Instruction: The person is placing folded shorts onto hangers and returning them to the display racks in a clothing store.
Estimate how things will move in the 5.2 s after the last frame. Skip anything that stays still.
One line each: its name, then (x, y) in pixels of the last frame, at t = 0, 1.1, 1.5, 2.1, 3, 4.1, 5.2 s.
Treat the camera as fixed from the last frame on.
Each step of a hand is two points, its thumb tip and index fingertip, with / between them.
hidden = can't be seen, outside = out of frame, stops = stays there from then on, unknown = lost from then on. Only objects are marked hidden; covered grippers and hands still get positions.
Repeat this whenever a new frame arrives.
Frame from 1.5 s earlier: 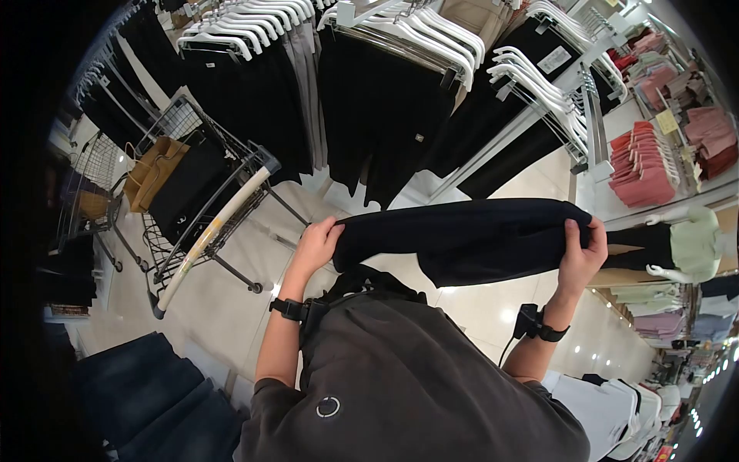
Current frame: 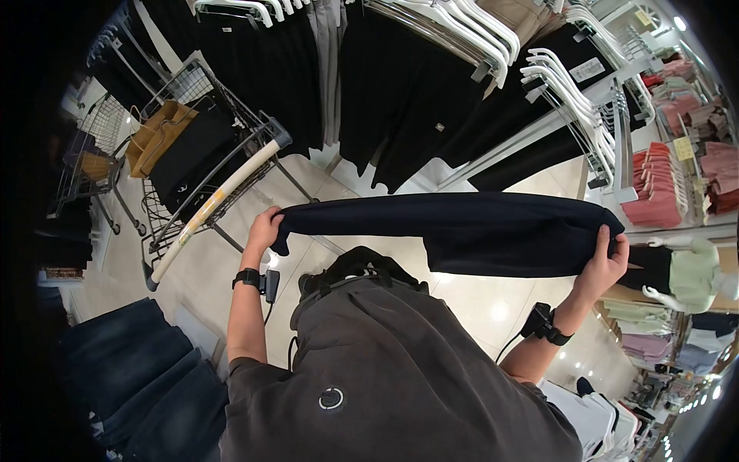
dark navy shorts: (462, 229) (432, 248) (422, 245) (354, 260) (279, 221) (359, 227) (414, 247)
left hand: (281, 215)/(280, 212) (432, 270)/(446, 218) (418, 243)/(418, 228) (336, 277)/(343, 224) (165, 224)/(150, 187) (312, 212)/(297, 171) (408, 240)/(410, 224)
right hand: (605, 226)/(608, 229) (435, 234)/(442, 220) (443, 234)/(476, 176) (388, 266)/(381, 208) (412, 236)/(418, 229) (482, 252)/(488, 248) (554, 214)/(555, 210)

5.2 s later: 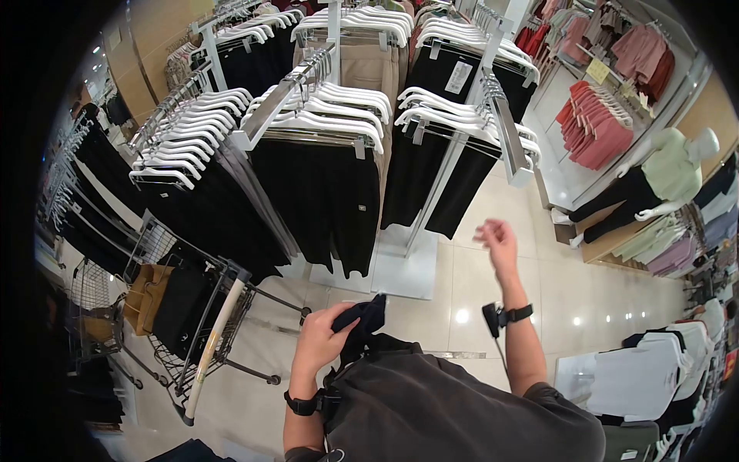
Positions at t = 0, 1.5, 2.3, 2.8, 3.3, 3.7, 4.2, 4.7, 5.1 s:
dark navy shorts: (363, 323) (323, 347) (347, 346) (325, 336) (301, 349) (300, 352) (284, 334) (304, 316) (302, 313)
white clip hanger: hidden (469, 110) (439, 258) (393, 264) (439, 295) (407, 318) (419, 337) (458, 311) (452, 303)
left hand: (355, 321)/(352, 307) (308, 346)/(302, 335) (338, 337)/(332, 327) (314, 335)/(310, 328) (277, 339)/(278, 325) (250, 356)/(247, 331) (219, 331)/(215, 315) (227, 313)/(226, 302) (229, 303)/(225, 291)
right hand: (485, 228)/(485, 224) (521, 111)/(517, 122) (472, 233)/(467, 245) (441, 240)/(435, 256) (400, 273)/(391, 278) (352, 318)/(340, 312) (365, 294)/(364, 293) (397, 262)/(395, 260) (399, 262)/(398, 260)

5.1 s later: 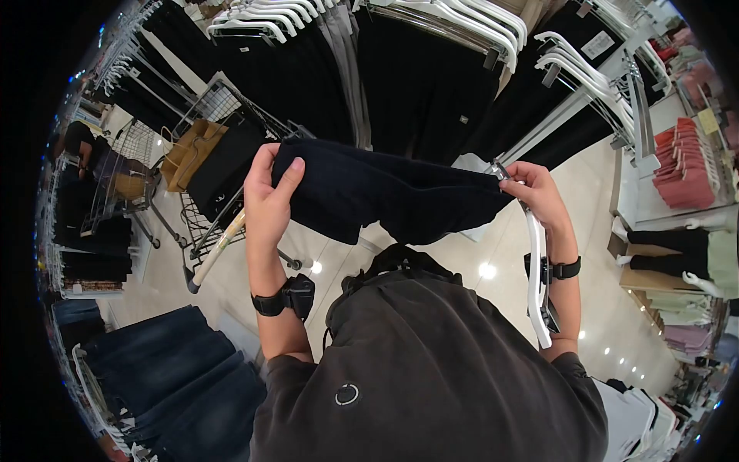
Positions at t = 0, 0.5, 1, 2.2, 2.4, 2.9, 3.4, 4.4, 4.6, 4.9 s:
dark navy shorts: (381, 196) (396, 200) (391, 225) (385, 203) (399, 199) (402, 212) (403, 234) (406, 240) (411, 239) (391, 235)
white clip hanger: (537, 252) (526, 242) (457, 242) (432, 226) (438, 225) (450, 222) (471, 220) (464, 230) (467, 229) (419, 195)
left hand: (296, 159)/(296, 145) (335, 174)/(332, 164) (394, 213)/(390, 207) (379, 184)/(378, 184) (395, 184)/(391, 184) (395, 187)/(387, 191) (401, 215)/(393, 211) (418, 237)/(406, 213) (419, 234)/(410, 220) (383, 208)/(373, 198)
right hand: (502, 184)/(501, 182) (503, 183)/(502, 183) (502, 203)/(490, 221) (435, 228)/(443, 219) (412, 229)/(416, 206) (428, 225)/(431, 211) (456, 207)/(460, 203) (434, 221)/(437, 212) (434, 226)/(433, 205) (508, 196)/(521, 170)

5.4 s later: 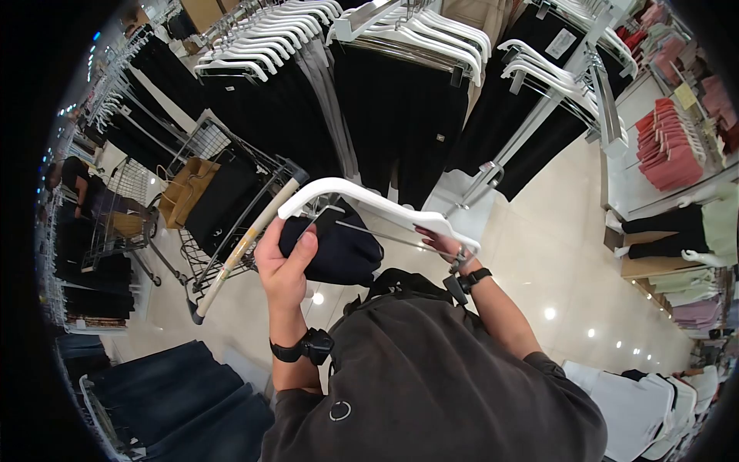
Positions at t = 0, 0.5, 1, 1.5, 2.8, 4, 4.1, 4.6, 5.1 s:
dark navy shorts: (341, 248) (324, 254) (328, 235) (354, 230) (395, 255) (418, 263) (420, 262) (427, 260) (429, 256)
white clip hanger: (387, 210) (365, 217) (356, 188) (360, 201) (399, 249) (384, 248) (386, 246) (401, 238) (416, 229)
left hand: (311, 233)/(304, 207) (265, 244)/(265, 225) (245, 228)/(249, 218) (255, 231)/(260, 221) (385, 263)/(384, 199) (406, 254)/(392, 237) (409, 252)/(395, 236) (425, 249)/(411, 226) (438, 242)/(419, 219)
right hand: (426, 229)/(420, 218) (391, 217)/(378, 214) (421, 201)/(422, 197) (451, 200)/(453, 177) (409, 270)/(395, 236) (441, 258)/(435, 239) (444, 257)/(439, 241) (457, 244)/(455, 235) (456, 233)/(457, 229)

